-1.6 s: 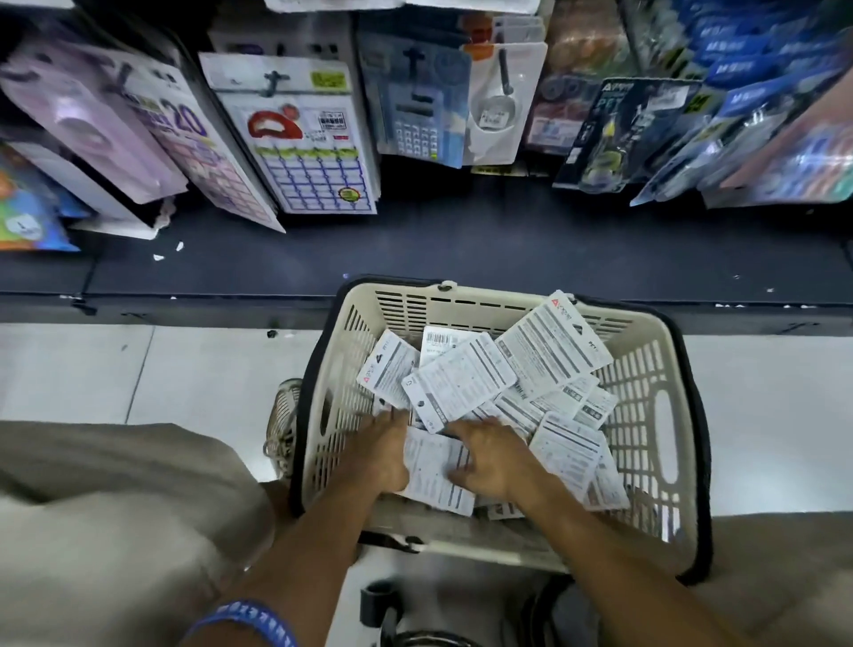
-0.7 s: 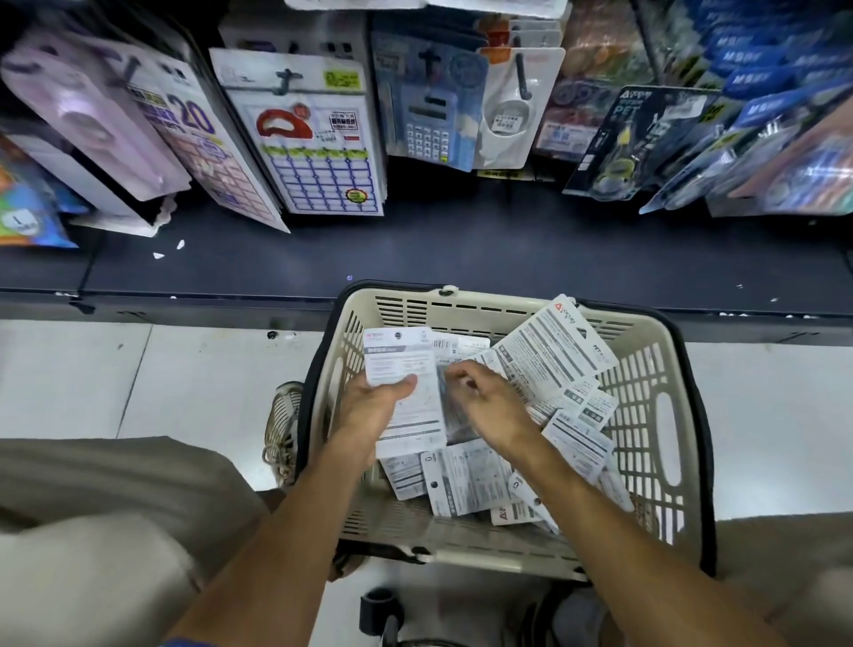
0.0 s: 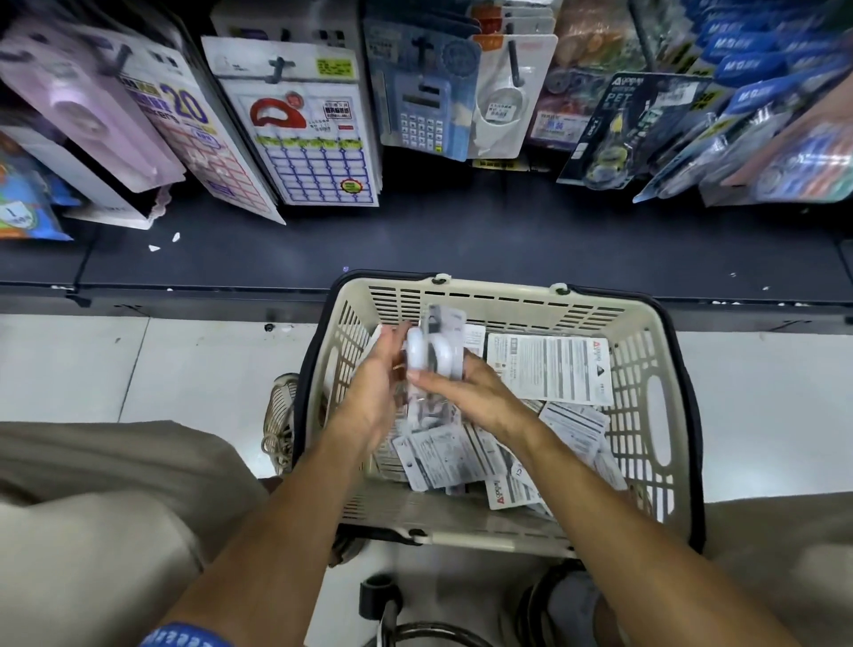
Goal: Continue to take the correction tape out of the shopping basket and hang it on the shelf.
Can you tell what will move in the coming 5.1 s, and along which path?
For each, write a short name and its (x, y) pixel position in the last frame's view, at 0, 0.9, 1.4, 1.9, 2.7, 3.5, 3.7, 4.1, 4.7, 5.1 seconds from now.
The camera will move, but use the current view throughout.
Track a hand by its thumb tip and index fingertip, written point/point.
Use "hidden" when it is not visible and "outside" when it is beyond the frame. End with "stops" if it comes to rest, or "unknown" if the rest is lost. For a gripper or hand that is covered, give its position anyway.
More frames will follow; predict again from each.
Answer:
white correction tape pack: (446, 456) (446, 456) (446, 456) (446, 456) (446, 456) (446, 456) (443, 457) (439, 457) (667, 307) hidden
white correction tape pack: hidden (400, 426) (431, 372) (402, 396) (379, 417) (413, 406) (392, 418) (369, 415) (431, 407) outside
white correction tape pack with price sticker: hidden hidden hidden hidden hidden (438, 360) (424, 370) (401, 396) (458, 360) outside
white correction tape pack: (424, 367) (373, 349) (404, 414) (372, 339) (355, 351) (370, 353) hidden hidden hidden hidden
left hand: (402, 326)/(431, 329) (395, 342)/(370, 315) (419, 377)/(421, 370) (424, 358)/(394, 342) (404, 370)/(357, 351) (429, 345)/(398, 353) (448, 373)/(420, 370) (422, 379)/(368, 354) (484, 326)/(422, 297) outside
right hand: (409, 379)/(411, 361) (427, 408)/(422, 394) (483, 410)/(465, 392) (471, 435)/(468, 400) (458, 440)/(456, 431) (471, 428)/(455, 411) (430, 462)/(423, 437) (458, 450)/(457, 430) (643, 289)/(659, 299) unknown

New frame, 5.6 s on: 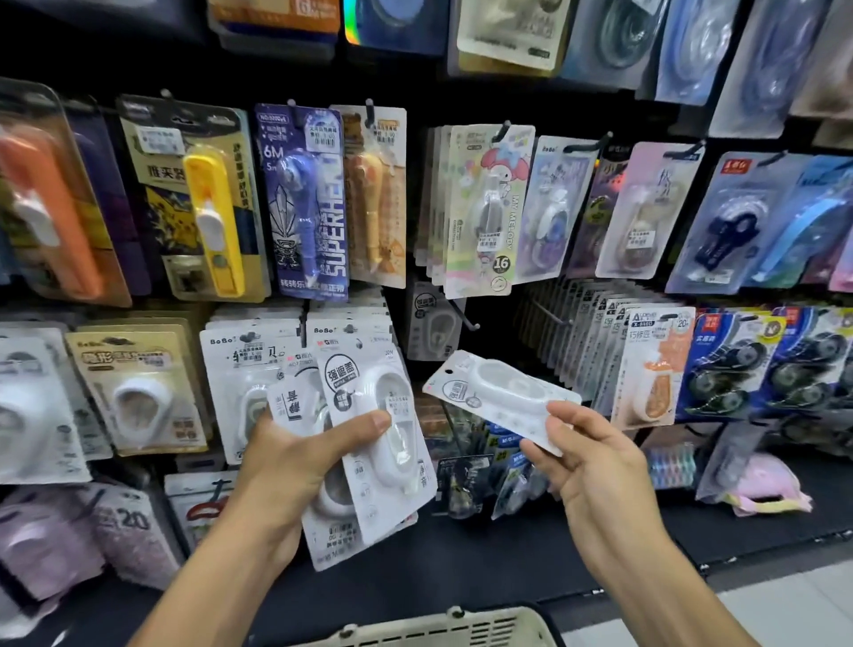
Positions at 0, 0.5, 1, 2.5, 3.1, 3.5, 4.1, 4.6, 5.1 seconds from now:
white correction tape pack: (504, 398) (511, 376) (503, 375) (434, 349) (434, 349) (434, 349) (434, 349) hidden hidden
white correction tape pack: (331, 480) (336, 477) (331, 482) (374, 465) (475, 391) (452, 507) (473, 393) (453, 352) (453, 352)
white correction tape pack with price sticker: (381, 434) (382, 428) (377, 428) (405, 405) (362, 462) (398, 465) (370, 436) stops
white correction tape pack: hidden hidden hidden hidden hidden (367, 569) hidden hidden (464, 397)
left hand: (382, 437)/(359, 394) (381, 430)/(362, 386) (379, 430)/(361, 384) (386, 416)/(389, 400) (378, 431)/(352, 392) (450, 472)/(425, 423) (371, 412)/(348, 376) (377, 409)/(349, 379) (359, 399)/(334, 371)
right hand: (544, 423)/(545, 413) (542, 418)/(534, 405) (512, 429)/(505, 409) (383, 472)/(402, 439) (525, 391)/(516, 383) (472, 396)/(495, 388) (498, 391)/(504, 375) (438, 423)/(454, 395) (503, 408)/(505, 398)

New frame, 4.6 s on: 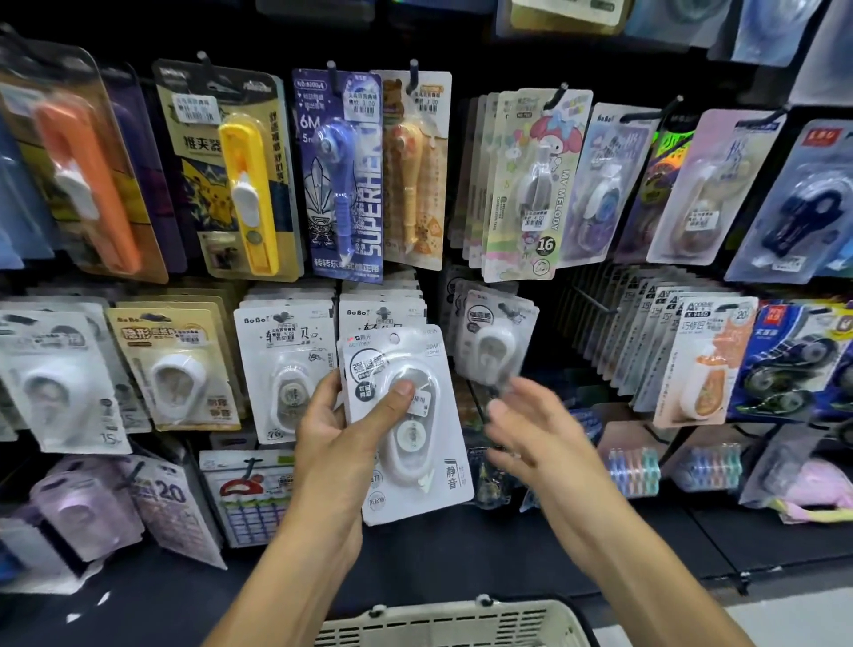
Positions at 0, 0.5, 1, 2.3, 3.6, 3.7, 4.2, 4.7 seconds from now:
white correction tape pack with price sticker: (405, 423) (404, 423) (391, 421) (502, 377) (483, 370) stops
white correction tape pack: hidden (501, 386) (541, 379) (465, 352) hidden hidden hidden hidden
left hand: (414, 395)/(383, 362) (393, 383)/(368, 354) (378, 386)/(368, 360) (431, 399)/(425, 342) (424, 570)/(424, 520) outside outside outside
right hand: (476, 412)/(492, 383) (544, 399)/(546, 388) (586, 394)/(577, 393) (520, 401)/(519, 387) (528, 551)/(518, 548) outside outside outside

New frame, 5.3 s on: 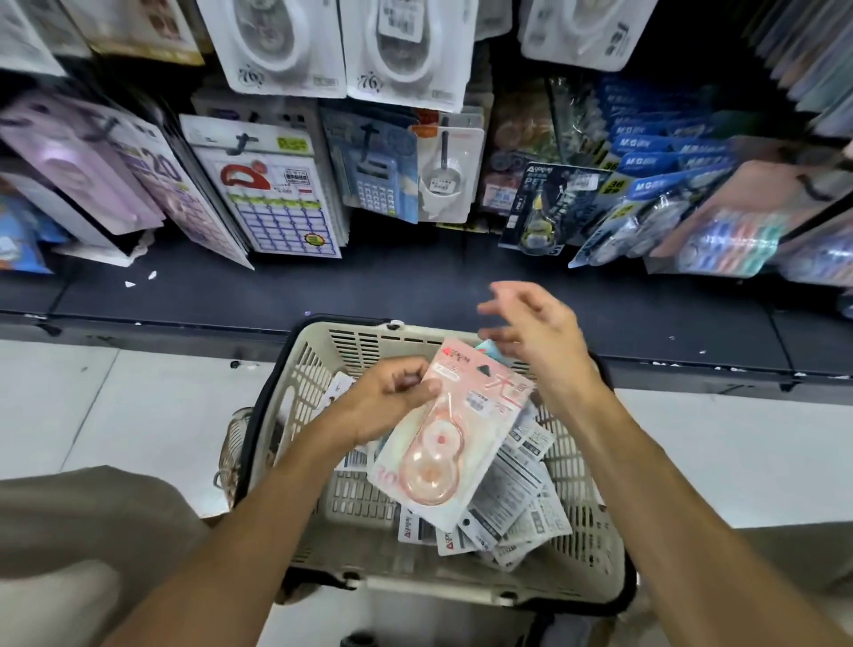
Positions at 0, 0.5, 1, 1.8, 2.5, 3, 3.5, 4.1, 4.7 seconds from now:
white correction tape pack: hidden hidden hidden hidden (428, 513) (417, 488) (610, 244) outside hidden
pale teal 30m correction tape pack: hidden hidden hidden hidden hidden (364, 428) (471, 249) outside outside
purple 30m correction tape pack: hidden hidden hidden (427, 391) (379, 460) (347, 514) (524, 432) hidden hidden
pink correction tape pack: (450, 434) (401, 451) (357, 462) (348, 457) (346, 419) (333, 397) (388, 164) hidden hidden
light blue PET correction tape pack: (489, 351) (398, 534) (345, 539) hidden hidden hidden hidden hidden hidden
left hand: (431, 380)/(435, 389) (427, 441)/(414, 420) (382, 443)/(360, 420) (377, 431)/(355, 416) (398, 474)/(362, 440) (385, 440)/(326, 409) (522, 290)/(444, 210) outside outside
right hand: (490, 304)/(481, 310) (464, 411)/(460, 393) (468, 425)/(444, 411) (437, 407)/(444, 390) (423, 467)/(410, 451) (433, 476)/(432, 474) (568, 271)/(561, 273) outside outside

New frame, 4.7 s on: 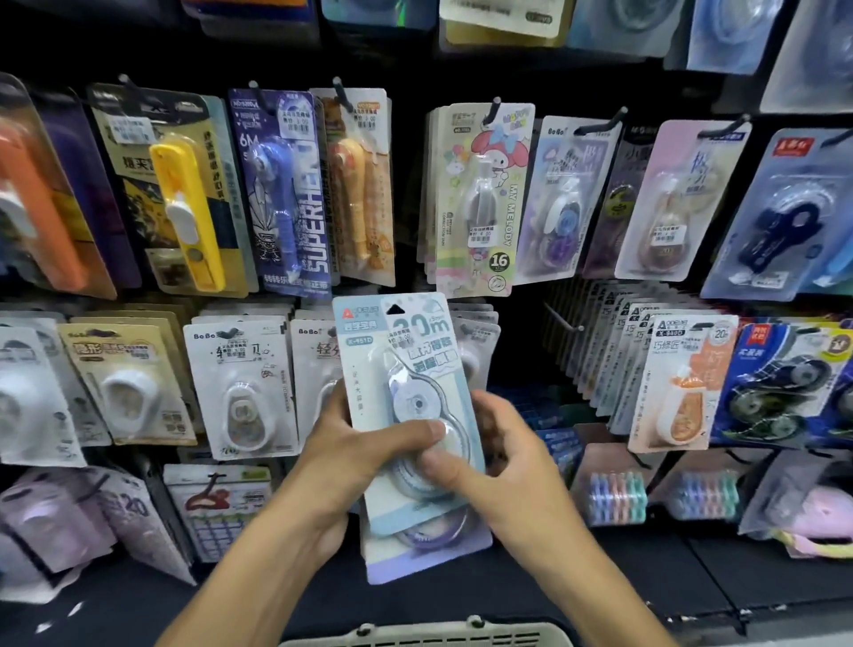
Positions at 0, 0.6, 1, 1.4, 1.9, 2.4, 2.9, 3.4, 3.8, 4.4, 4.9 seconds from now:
pale teal 30m correction tape pack: (408, 411) (607, 408) hidden hidden hidden hidden hidden hidden hidden hidden hidden
purple 30m correction tape pack: (424, 544) (482, 477) (484, 473) (612, 410) (589, 328) (589, 328) hidden hidden hidden hidden hidden
pink correction tape pack: hidden (446, 335) (412, 342) (472, 412) (505, 426) (585, 400) hidden hidden hidden hidden hidden
light blue PET correction tape pack: hidden hidden hidden (468, 519) (420, 379) (452, 417) (544, 393) (524, 335) stops
left hand: (438, 444)/(410, 380) (501, 456)/(457, 388) (493, 433)/(454, 388) (475, 428)/(451, 373) (510, 433)/(469, 381) (454, 405)/(449, 375) (494, 411)/(485, 371) (467, 413)/(457, 367) outside outside outside
right hand: (432, 455)/(447, 398) (630, 430)/(650, 416) (491, 512)/(497, 463) (622, 430)/(625, 426) (523, 470)/(536, 424) (600, 417)/(613, 396) (572, 427)/(582, 408) (599, 449)/(604, 407) outside outside outside

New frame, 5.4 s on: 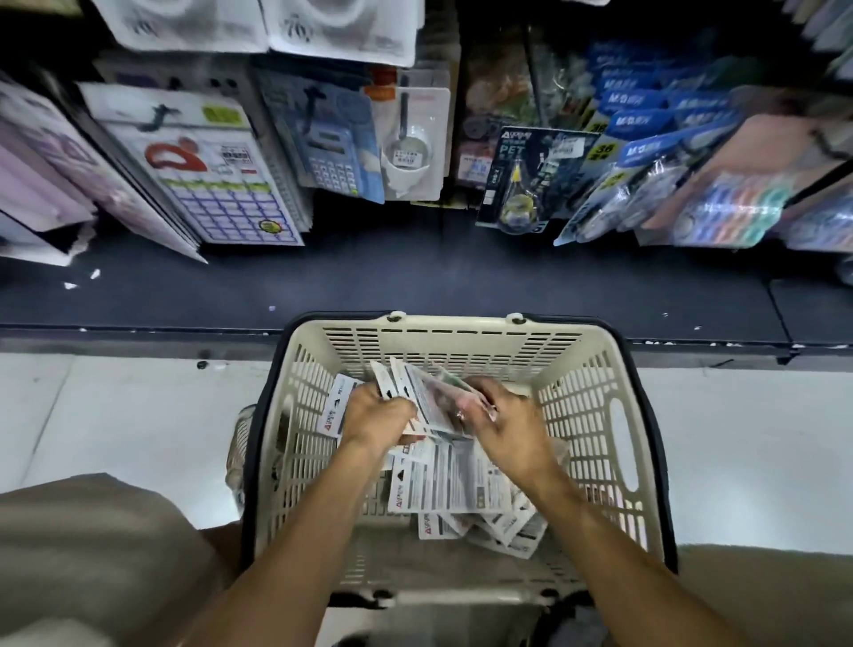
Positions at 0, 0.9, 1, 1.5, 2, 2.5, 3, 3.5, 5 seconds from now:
light blue PET correction tape pack: (420, 398) (397, 396) (400, 392) (472, 364) hidden hidden outside outside outside
bunch of purple, green and brown correction tape packs: (453, 395) (422, 377) (413, 367) (462, 466) (615, 204) (562, 169) (632, 178) (588, 157) outside
left hand: (409, 414)/(415, 397) (375, 396)/(386, 403) (367, 417)/(369, 411) (458, 388)/(440, 348) (805, 21)/outside (677, 231)/outside (690, 251)/outside (669, 238)/outside outside
right hand: (454, 401)/(461, 374) (419, 433)/(434, 371) (422, 432)/(435, 369) (474, 404)/(472, 349) unknown

